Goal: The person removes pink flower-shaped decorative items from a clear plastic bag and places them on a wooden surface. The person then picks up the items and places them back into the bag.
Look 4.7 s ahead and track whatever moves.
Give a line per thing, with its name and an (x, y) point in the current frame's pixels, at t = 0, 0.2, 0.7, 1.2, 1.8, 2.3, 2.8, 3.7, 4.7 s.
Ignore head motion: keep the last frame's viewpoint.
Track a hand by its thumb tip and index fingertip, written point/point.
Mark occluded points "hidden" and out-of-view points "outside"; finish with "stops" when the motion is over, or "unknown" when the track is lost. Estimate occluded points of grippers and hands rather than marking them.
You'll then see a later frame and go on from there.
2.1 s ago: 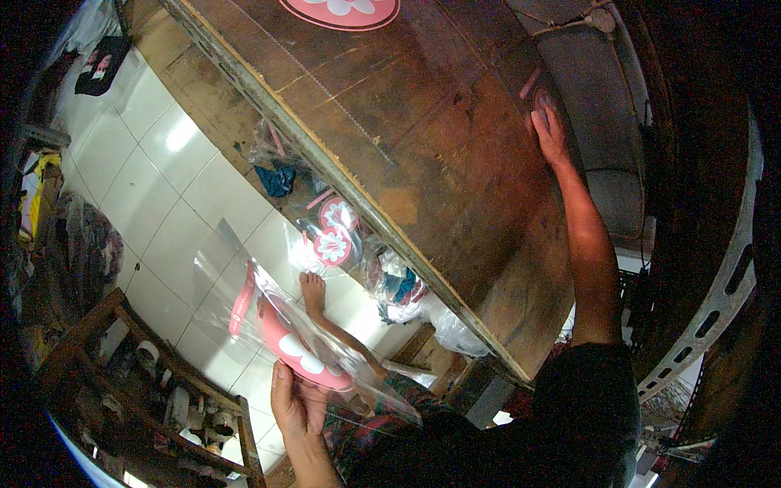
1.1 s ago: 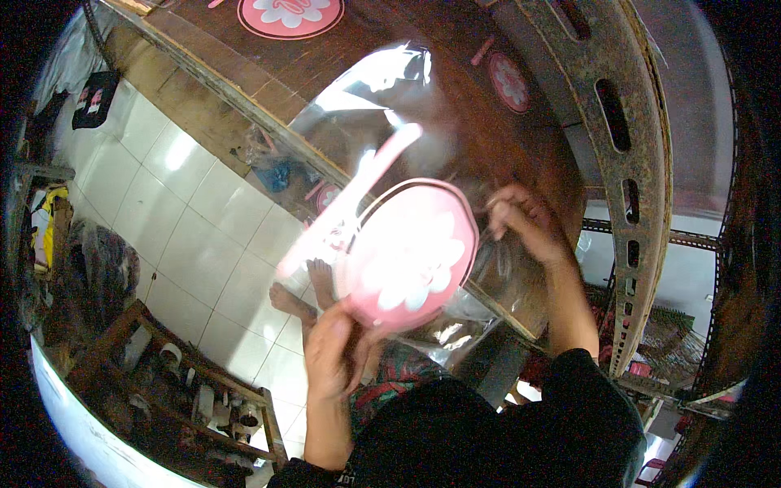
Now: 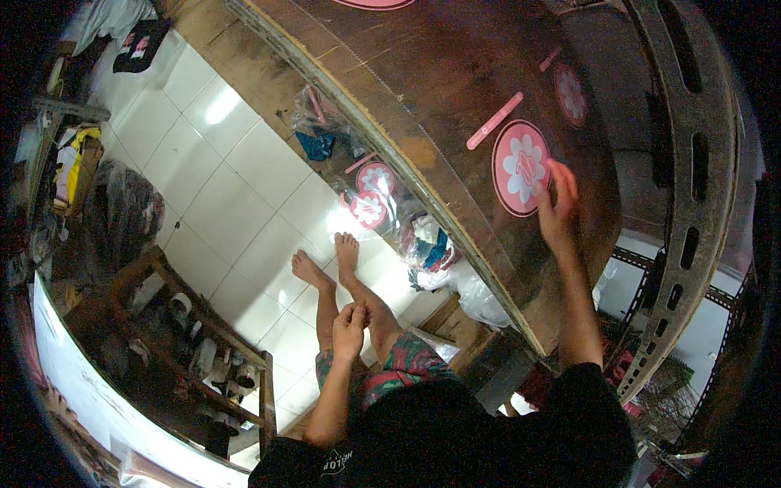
left hand: (361, 305)/(367, 304) (359, 310)/(365, 310) (352, 316)/(357, 316) (350, 317)/(355, 317) (351, 315)/(356, 315) (349, 316)/(355, 316) (352, 315)/(358, 315) (350, 313)/(355, 314) (345, 311)/(352, 312)
right hand: (543, 186)/(554, 162) (519, 202)/(531, 171) (516, 202)/(531, 170) (518, 198)/(530, 168) (525, 188)/(538, 159) (550, 135)/(564, 120) (543, 150)/(561, 133) (546, 149)/(562, 134) (538, 79)/(554, 61)

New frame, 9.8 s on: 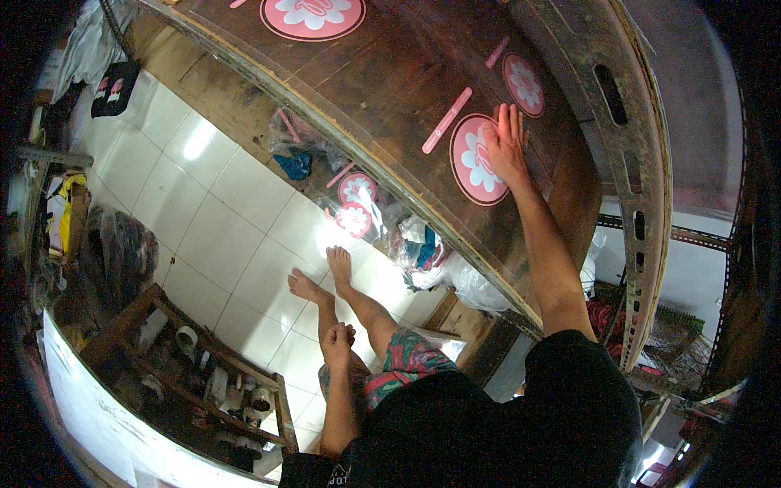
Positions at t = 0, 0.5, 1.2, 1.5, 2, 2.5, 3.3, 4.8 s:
left hand: (342, 325)/(347, 325) (342, 322)/(346, 322) (357, 369)/(357, 363) (384, 410)/(383, 403) (398, 450)/(396, 443) (359, 487)/outside outside outside
right hand: (485, 127)/(506, 104) (497, 119)/(519, 102) (280, 312)/(258, 300) (364, 387)/(354, 378) outside/(396, 483) outside (343, 487)/(342, 480) (467, 473)/(460, 463)

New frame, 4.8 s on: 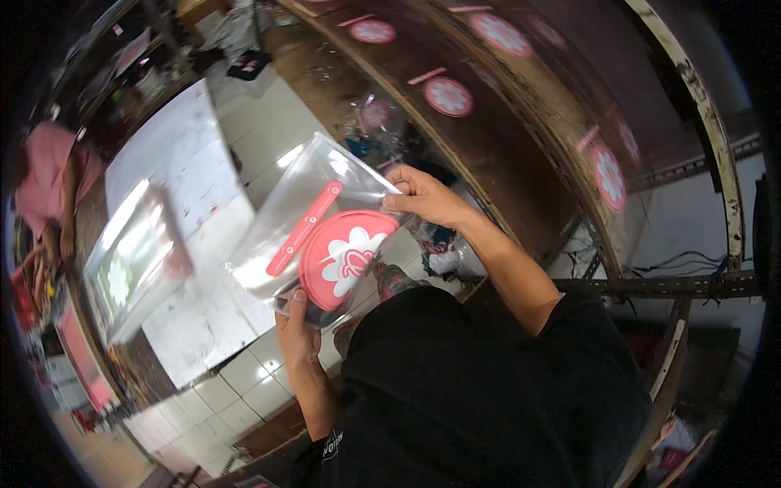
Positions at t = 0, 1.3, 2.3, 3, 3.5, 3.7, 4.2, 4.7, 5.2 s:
stack of clear flower-printed sheets: (339, 254) (446, 273) (432, 276) (435, 264) (442, 240) (447, 246) (451, 251) (452, 252) (451, 266)
clear sheet with pink flower print: hidden (567, 214) (562, 157) (549, 148) stops
left hand: (297, 291)/(296, 275) (413, 261)/(420, 269) (399, 266)/(399, 275) (396, 253)/(400, 258) (392, 249)/(394, 256) (399, 255)/(402, 265) (406, 257)/(410, 261) stops
right hand: (386, 201)/(384, 191) (587, 188)/(592, 188) (559, 165)/(563, 159) (516, 175)/(519, 175) (486, 210)/(486, 208) (500, 211)/(497, 213) (503, 220)/(504, 222) (516, 222)/(513, 225) (558, 195)/(559, 202)

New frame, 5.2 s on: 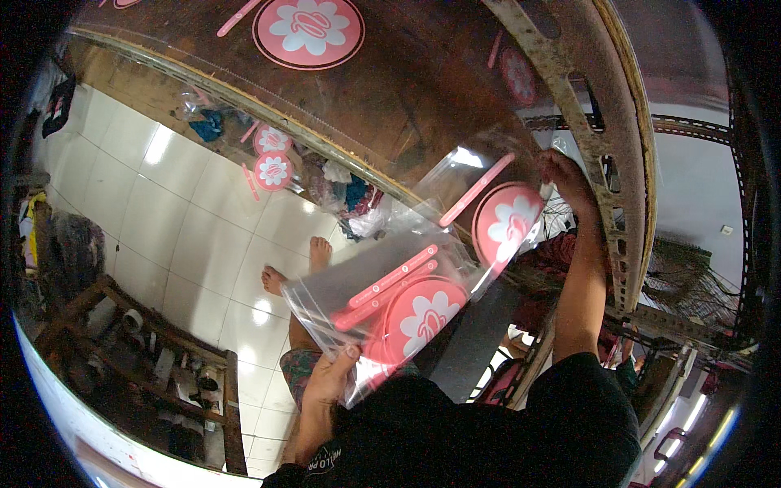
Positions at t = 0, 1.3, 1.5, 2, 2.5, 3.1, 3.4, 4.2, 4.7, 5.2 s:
stack of clear flower-printed sheets: (406, 315) (405, 320) (404, 321) (402, 325) (398, 323) (398, 320) (397, 321) (397, 320) (397, 321) (388, 315)
clear sheet with pink flower print: (506, 223) (492, 158) (492, 158) (494, 157) (497, 159) (497, 159) (497, 159) (492, 159) (486, 158) (477, 160)
left hand: (352, 349)/(358, 343) (345, 355)/(348, 346) (345, 354)/(348, 345) (344, 355)/(348, 349) (344, 356)/(349, 350) (343, 353)/(349, 349) (343, 354)/(348, 350) (342, 356)/(346, 349) (341, 354)/(344, 346) (333, 348)/(331, 337)
right hand: (543, 162)/(540, 167) (488, 177)/(500, 152) unknown

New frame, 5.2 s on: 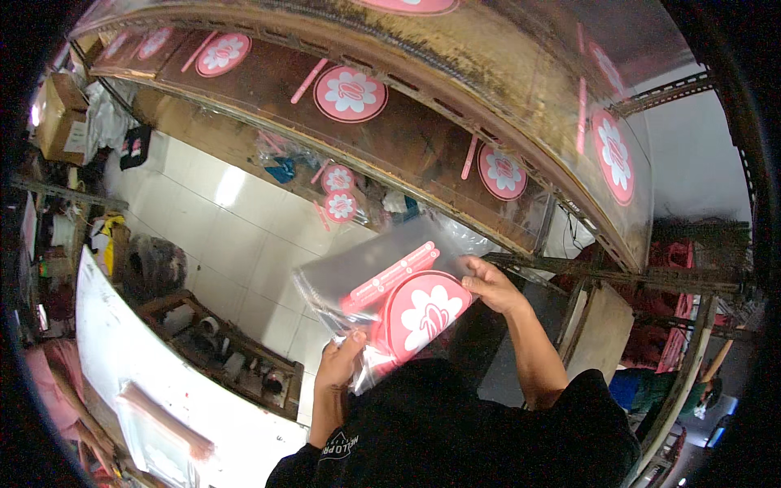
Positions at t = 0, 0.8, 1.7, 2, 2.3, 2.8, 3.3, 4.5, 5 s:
stack of clear flower-printed sheets: (415, 310) (392, 411) (676, 453) hidden (636, 428) (635, 445) (629, 393) (576, 334) (574, 320)
clear sheet with pink flower print: hidden hidden hidden hidden (690, 386) (653, 386) (702, 403) (684, 356) (681, 352)
left hand: (359, 332)/(363, 327) (247, 381)/(266, 322) (562, 430)/(608, 377) (635, 433)/(660, 406) (634, 419)/(641, 401) (636, 433)/(646, 401) (604, 406)/(621, 368) (521, 379)/(549, 335) (512, 372)/(538, 327)
right hand: (466, 277)/(456, 262) (569, 468)/(610, 442) unknown

